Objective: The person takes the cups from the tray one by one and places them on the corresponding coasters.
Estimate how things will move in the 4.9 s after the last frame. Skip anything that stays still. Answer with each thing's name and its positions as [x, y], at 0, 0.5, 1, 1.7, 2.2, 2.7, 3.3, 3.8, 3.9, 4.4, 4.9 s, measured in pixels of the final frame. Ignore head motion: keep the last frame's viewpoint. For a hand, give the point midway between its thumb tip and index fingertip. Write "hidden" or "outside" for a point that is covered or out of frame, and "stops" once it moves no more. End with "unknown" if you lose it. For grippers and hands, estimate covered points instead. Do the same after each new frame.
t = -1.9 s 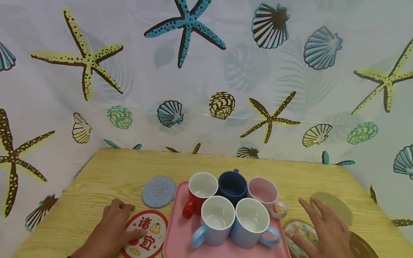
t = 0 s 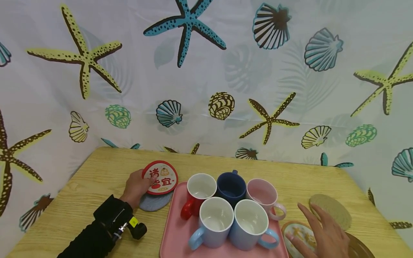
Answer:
red-rimmed printed coaster: [159, 178] [151, 192] [150, 203] [146, 213] [143, 190] [153, 193] [155, 193] stops
blue woven coaster: [156, 199] [146, 217] [146, 232] [142, 243] [142, 239] stops
left hand: [158, 172] [150, 186] [148, 195] [145, 204] [143, 183] [154, 183] [156, 181] [156, 182] [159, 182] [159, 185] [154, 193]
right hand: [290, 214] [290, 216] [289, 215] [288, 216] [289, 215] [286, 215] [287, 215] [286, 216] [287, 216] [294, 216] [303, 220]

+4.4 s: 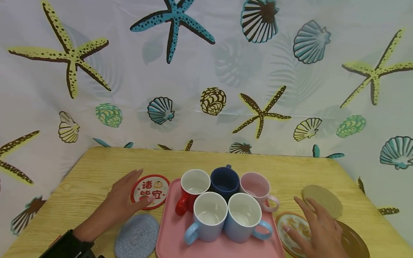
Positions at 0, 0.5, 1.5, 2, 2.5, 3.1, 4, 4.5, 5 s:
dark brown wooden coaster: [349, 242] [349, 242] [349, 242] [341, 238] [342, 240] [329, 200] [317, 194] [329, 214] [340, 234]
tan woven coaster: [322, 202] [322, 202] [322, 202] [322, 202] [322, 202] [322, 202] [315, 198] [328, 218] [339, 238]
left hand: [152, 183] [148, 191] [148, 198] stops
right hand: [287, 208] [295, 211] [306, 215] [332, 227] [333, 225] [324, 192] [312, 188] [320, 204] [329, 224]

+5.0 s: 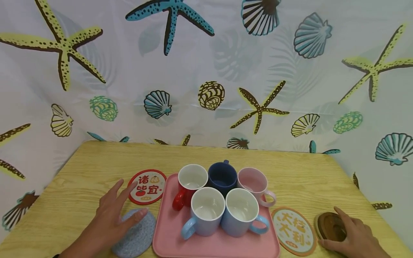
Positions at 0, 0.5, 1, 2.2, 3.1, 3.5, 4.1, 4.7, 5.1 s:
dark brown wooden coaster: [336, 229] [335, 212] [315, 192] [297, 229] [301, 207] [305, 193] [315, 184] [298, 210] [303, 225]
orange-rimmed printed coaster: [294, 231] [294, 231] [294, 231] [292, 229] [295, 212] [302, 197] [312, 191] [316, 195] [316, 195]
right hand: [324, 219] [324, 202] [307, 185] [282, 223] [287, 203] [293, 189] [304, 180] [286, 203] [291, 219]

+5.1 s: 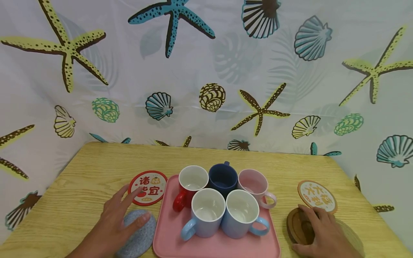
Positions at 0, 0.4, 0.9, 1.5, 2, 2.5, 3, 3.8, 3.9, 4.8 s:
dark brown wooden coaster: [304, 227] [342, 226] [334, 231] [310, 229] [299, 230] [316, 220] [342, 234] [341, 238] [341, 239] [344, 237]
tan woven coaster: [343, 238] [343, 238] [331, 235] [308, 233] [297, 234] stops
left hand: [150, 197] [151, 197] [150, 197] [151, 198] [152, 199] [151, 198] [152, 198] [145, 193] [143, 192] [141, 190]
right hand: [292, 221] [330, 218] [323, 221] [300, 218] [288, 220] [305, 211] [329, 221] unknown

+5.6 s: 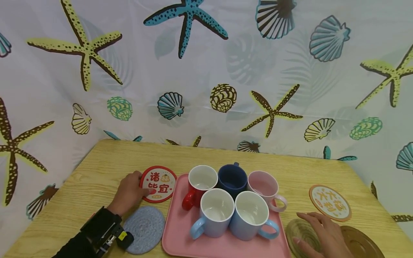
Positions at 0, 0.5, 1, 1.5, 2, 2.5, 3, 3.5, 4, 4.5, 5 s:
blue woven coaster: [143, 229] [143, 229] [142, 230] [145, 229] [146, 229] [144, 229] [144, 229] [144, 229] [143, 231] [155, 191] [244, 236]
left hand: [153, 182] [153, 181] [152, 218] [158, 212] [162, 212] [189, 194] [194, 195] [164, 185] [151, 215] [157, 178] [231, 213]
right hand: [292, 222] [293, 223] [289, 223] [290, 224] [291, 224] [288, 223] [291, 223] [292, 223] [290, 222] [283, 220] [260, 219]

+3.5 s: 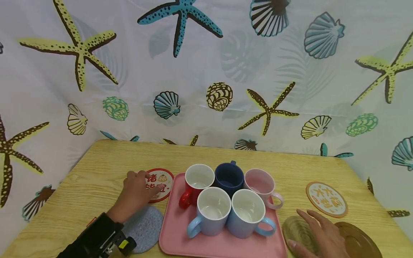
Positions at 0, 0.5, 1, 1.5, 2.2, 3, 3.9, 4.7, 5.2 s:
red-rimmed printed coaster: [156, 185] [156, 185] [156, 185] [156, 185] [156, 185] [156, 185] [156, 185] [167, 159] [243, 203]
blue woven coaster: [141, 229] [140, 231] [150, 191] [239, 234] [305, 191] [291, 196] stops
left hand: [161, 185] [148, 214] [153, 178] [227, 212] [177, 183] [169, 177] [152, 179] [157, 149] [217, 180]
right hand: [289, 221] [287, 219] [279, 218] [256, 217] [313, 186] [301, 190] [295, 192] [288, 180] [256, 186]

